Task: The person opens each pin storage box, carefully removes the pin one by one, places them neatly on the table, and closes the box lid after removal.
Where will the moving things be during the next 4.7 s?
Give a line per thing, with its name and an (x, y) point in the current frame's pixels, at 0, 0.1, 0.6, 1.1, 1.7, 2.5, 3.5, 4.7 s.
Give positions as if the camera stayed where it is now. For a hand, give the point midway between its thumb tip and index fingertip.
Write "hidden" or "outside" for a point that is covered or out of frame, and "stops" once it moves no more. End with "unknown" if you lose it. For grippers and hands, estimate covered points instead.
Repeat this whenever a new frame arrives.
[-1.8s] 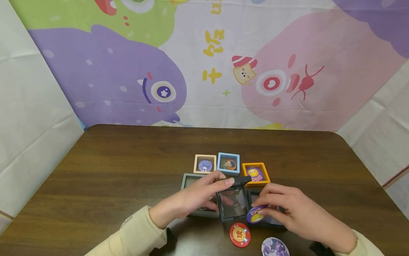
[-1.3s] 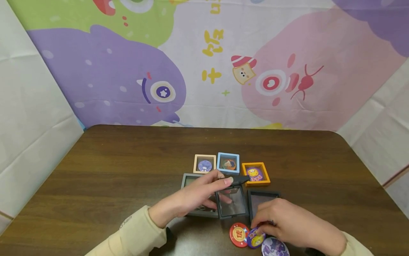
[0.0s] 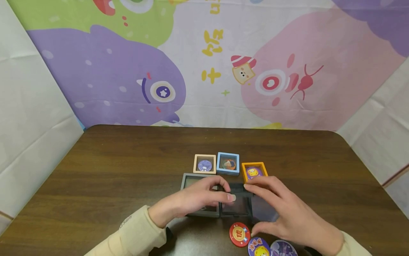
left hand: (227, 192) (228, 194) (229, 201) (229, 199) (227, 196) (226, 196) (222, 205) (222, 198)
right hand: (244, 205) (243, 207) (245, 207) (242, 209) (241, 209) (240, 210) (255, 195) (260, 180)

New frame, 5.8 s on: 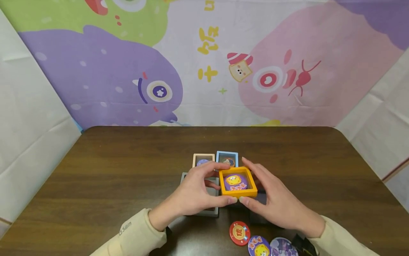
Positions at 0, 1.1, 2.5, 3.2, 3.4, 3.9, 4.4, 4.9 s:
orange pin box: (238, 183) (238, 185) (239, 194) (239, 192) (236, 186) stops
purple pin with yellow cartoon: (236, 183) (236, 184) (236, 195) (234, 200) (233, 202) (234, 249) (235, 252) (235, 253)
right hand: (236, 175) (238, 177) (238, 194) (236, 197) (236, 200) (238, 238) (238, 244) (237, 243)

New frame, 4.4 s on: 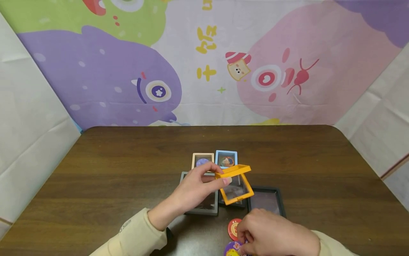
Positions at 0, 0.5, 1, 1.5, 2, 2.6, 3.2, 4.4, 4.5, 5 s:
orange pin box: (235, 185) (234, 187) (236, 192) (237, 191) (237, 189) (239, 187) (248, 176) (254, 172) (257, 173) (257, 173)
left hand: (224, 176) (223, 176) (223, 175) (225, 179) (226, 186) (228, 188) (225, 178) (225, 179) (223, 176) (221, 174)
right hand: (238, 243) (237, 241) (236, 193) (235, 191) (237, 191) (237, 193) (252, 185) (249, 177) (243, 176) (232, 176)

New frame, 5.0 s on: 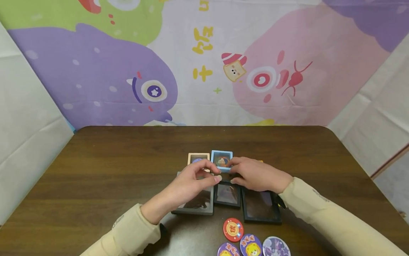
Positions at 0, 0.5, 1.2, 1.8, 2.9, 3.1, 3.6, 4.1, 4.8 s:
light blue pin box: (222, 161) (227, 159) (227, 172) (230, 173) (229, 175) (230, 176) (225, 175) stops
green and orange portrait pin: (223, 162) (228, 160) (229, 172) (231, 173) (230, 175) (231, 175) (226, 173) (228, 174) (227, 177)
left hand: (217, 174) (213, 166) (221, 177) (221, 176) (220, 176) stops
right hand: (227, 176) (232, 177) (233, 193) (229, 171) (229, 168) (230, 169) (225, 169) stops

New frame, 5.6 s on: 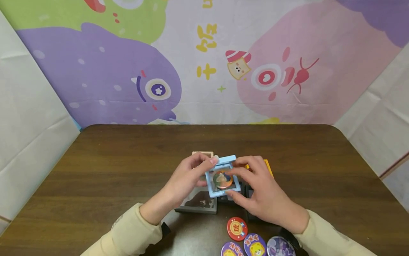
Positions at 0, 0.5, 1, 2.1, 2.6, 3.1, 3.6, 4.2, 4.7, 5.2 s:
light blue pin box: (223, 177) (224, 180) (216, 171) (217, 172) (221, 171) (227, 179) (226, 178) (233, 165) stops
green and orange portrait pin: (224, 180) (226, 187) (229, 186) (217, 234) stops
left hand: (212, 161) (215, 164) (207, 159) (208, 160) (213, 169) (217, 179) (215, 184) (199, 160) (194, 164) (195, 167)
right hand: (223, 180) (223, 189) (224, 187) (217, 218) (230, 183) (235, 181) (231, 190) (236, 173) stops

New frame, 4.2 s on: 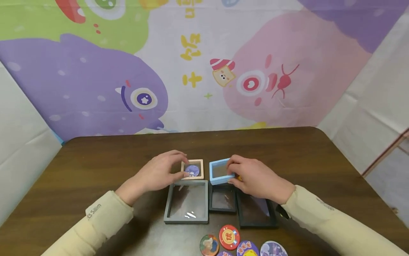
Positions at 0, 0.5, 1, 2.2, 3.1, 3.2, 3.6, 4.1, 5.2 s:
beige pin box: (192, 169) (192, 169) (193, 171) (220, 173) (219, 175) (219, 175) (219, 175) (212, 177) (207, 176)
small lavender cartoon pin: (192, 171) (192, 171) (192, 172) (219, 173) (218, 175) (218, 175) (218, 175) (213, 183) (247, 219)
left hand: (188, 168) (183, 172) (184, 175) (206, 178) (206, 182) (206, 182) (207, 179) (201, 165) (197, 166)
right hand: (226, 179) (225, 178) (226, 176) (220, 166) (220, 168) (220, 168) (221, 167) (218, 173) (242, 208)

